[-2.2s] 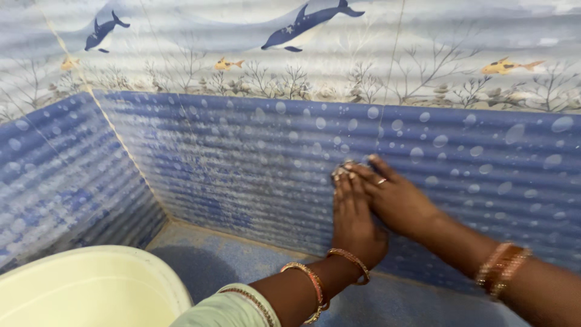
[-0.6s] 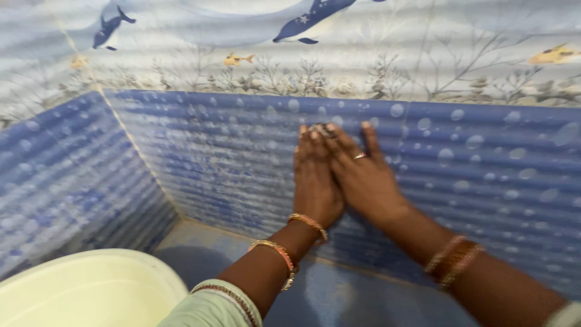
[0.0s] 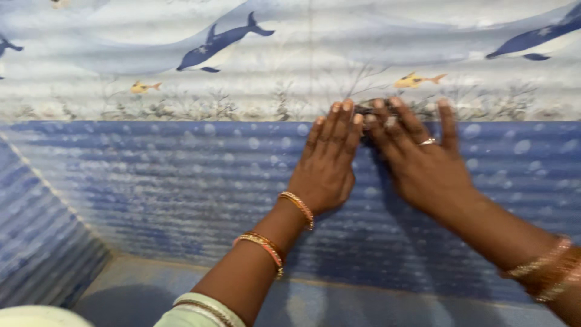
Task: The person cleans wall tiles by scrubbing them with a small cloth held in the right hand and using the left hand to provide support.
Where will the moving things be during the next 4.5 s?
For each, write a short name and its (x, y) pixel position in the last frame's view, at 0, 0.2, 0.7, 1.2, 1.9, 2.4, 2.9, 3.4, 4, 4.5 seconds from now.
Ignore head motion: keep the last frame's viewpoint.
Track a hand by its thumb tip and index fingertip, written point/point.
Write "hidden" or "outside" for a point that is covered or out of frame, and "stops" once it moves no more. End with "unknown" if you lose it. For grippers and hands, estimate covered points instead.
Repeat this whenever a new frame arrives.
small crumpled patterned cloth: (375, 117) (489, 113) (466, 114) outside outside outside outside outside outside outside
left hand: (347, 162)/(353, 112) (358, 156)/(346, 106) (484, 143)/(461, 78) (482, 151)/(467, 102) (477, 161)/(453, 117) (482, 173)/(484, 132) (496, 197)/(514, 162) (490, 209)/(516, 178) outside outside
right hand: (385, 158)/(376, 117) (477, 156)/(485, 111) (432, 156)/(433, 113) outside outside outside outside outside outside outside

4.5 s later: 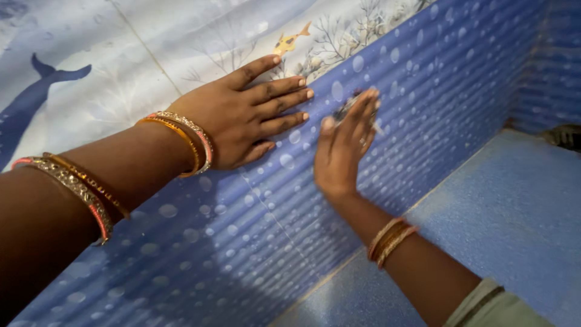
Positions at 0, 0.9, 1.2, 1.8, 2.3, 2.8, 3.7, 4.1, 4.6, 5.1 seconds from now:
small crumpled patterned cloth: (352, 111) (393, 53) (395, 120) (366, 146) (401, 157) (378, 161) (396, 75) (336, 81) (349, 39) (224, 80)
left hand: (274, 147)/(310, 112) (319, 168)/(347, 115) (321, 176)/(340, 117) (349, 193)/(355, 123) (358, 191)/(367, 124) (361, 205)/(369, 149) (271, 207)/(277, 158) (260, 222)/(246, 172) (163, 214)/(92, 160) (203, 178)/(102, 124)
right hand: (329, 119)/(370, 94) (364, 76)/(389, 35) (374, 120)/(411, 101) (323, 149)/(373, 130) (394, 144)/(421, 139) (349, 154)/(386, 153) (367, 78)/(405, 49) (285, 115)/(315, 60) (316, 77)/(336, 19) (208, 131)/(186, 66)

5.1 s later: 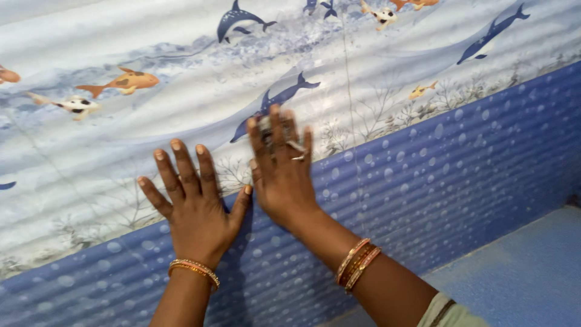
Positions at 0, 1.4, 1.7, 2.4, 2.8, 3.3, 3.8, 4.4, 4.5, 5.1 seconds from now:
small crumpled patterned cloth: (272, 130) (343, 67) (300, 74) (307, 89) (229, 113) outside (47, 171) outside outside outside
left hand: (246, 188)/(199, 145) (200, 181)/(147, 142) (196, 187)/(140, 150) (127, 174)/(62, 129) (49, 190)/outside outside outside outside outside outside
right hand: (256, 158)/(253, 120) (341, 88)/(337, 59) (292, 103)/(299, 60) (302, 107)/(317, 70) (239, 137)/(222, 106) outside (91, 178)/(50, 195) outside outside outside

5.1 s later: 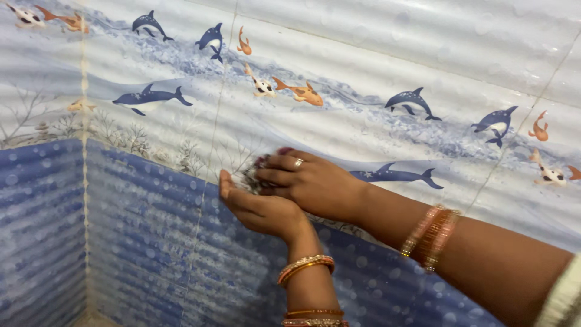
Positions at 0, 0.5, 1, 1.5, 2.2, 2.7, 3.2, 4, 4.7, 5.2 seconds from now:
small crumpled patterned cloth: (261, 173) (361, 152) (331, 119) (417, 134) (414, 112) outside (575, 213) outside outside outside
left hand: (222, 193)/(221, 174) (305, 150)/(278, 127) (329, 144)/(290, 118) (373, 141)/(332, 106) (474, 155)/(422, 104) (530, 206)/(512, 143) (536, 260)/(537, 194) (553, 278)/(544, 209) (560, 307)/(554, 235) (561, 316)/(557, 241)
right hand: (283, 200)/(260, 188) (380, 185)/(350, 168) (336, 164)/(309, 125) (423, 186)/(396, 139) (417, 182)/(406, 125) outside (541, 253)/(555, 203) (546, 296)/outside outside outside

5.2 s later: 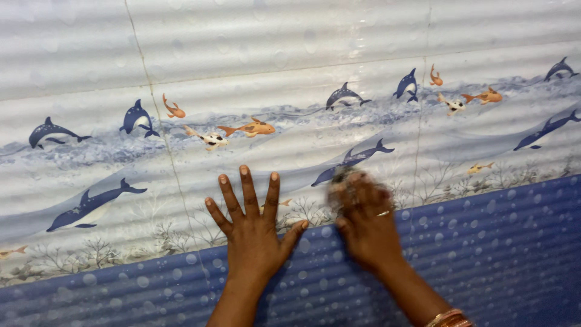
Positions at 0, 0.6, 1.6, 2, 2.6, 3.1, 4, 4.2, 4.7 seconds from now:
small crumpled patterned cloth: (350, 186) (343, 207) (321, 178) (455, 141) (344, 176) (441, 178) (472, 190) (402, 174) (506, 149)
left hand: (306, 223)/(275, 173) (315, 238)/(287, 181) (308, 240)/(291, 185) (310, 244)/(295, 183) (312, 250)/(297, 187) (309, 254)/(299, 197) (329, 270)/(356, 227) (354, 212)/(390, 181) (369, 157)/(408, 132)
right hand: (340, 217)/(343, 182) (312, 240)/(339, 207) (305, 214)/(313, 173) (428, 155)/(457, 128) (332, 212)/(333, 176) (399, 182)/(442, 171) (444, 190)/(482, 186) (365, 193)/(406, 173) (483, 152)/(516, 145)

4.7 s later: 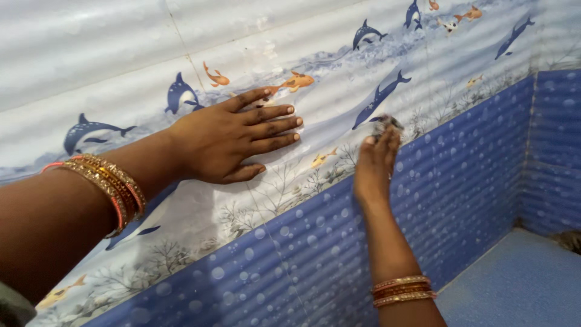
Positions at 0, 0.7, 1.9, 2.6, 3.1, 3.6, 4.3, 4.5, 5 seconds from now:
small crumpled patterned cloth: (387, 128) (356, 131) (411, 199) (411, 201) (372, 235) (417, 219) (395, 204) (387, 194) (385, 178)
left hand: (266, 167)/(298, 133) (295, 196)/(327, 159) (346, 236)/(360, 186) (351, 242)/(363, 197) (359, 248)/(368, 207) (368, 257)/(375, 214) (272, 291)/(295, 254) (278, 289)/(300, 252) (304, 267)/(317, 231)
right hand: (370, 136)/(394, 123) (333, 159)/(356, 128) (388, 200)/(415, 192) (395, 200)/(418, 196) (343, 239)/(378, 236) (406, 217)/(424, 215) (369, 203)/(402, 202) (356, 202)/(391, 192) (364, 195)/(395, 172)

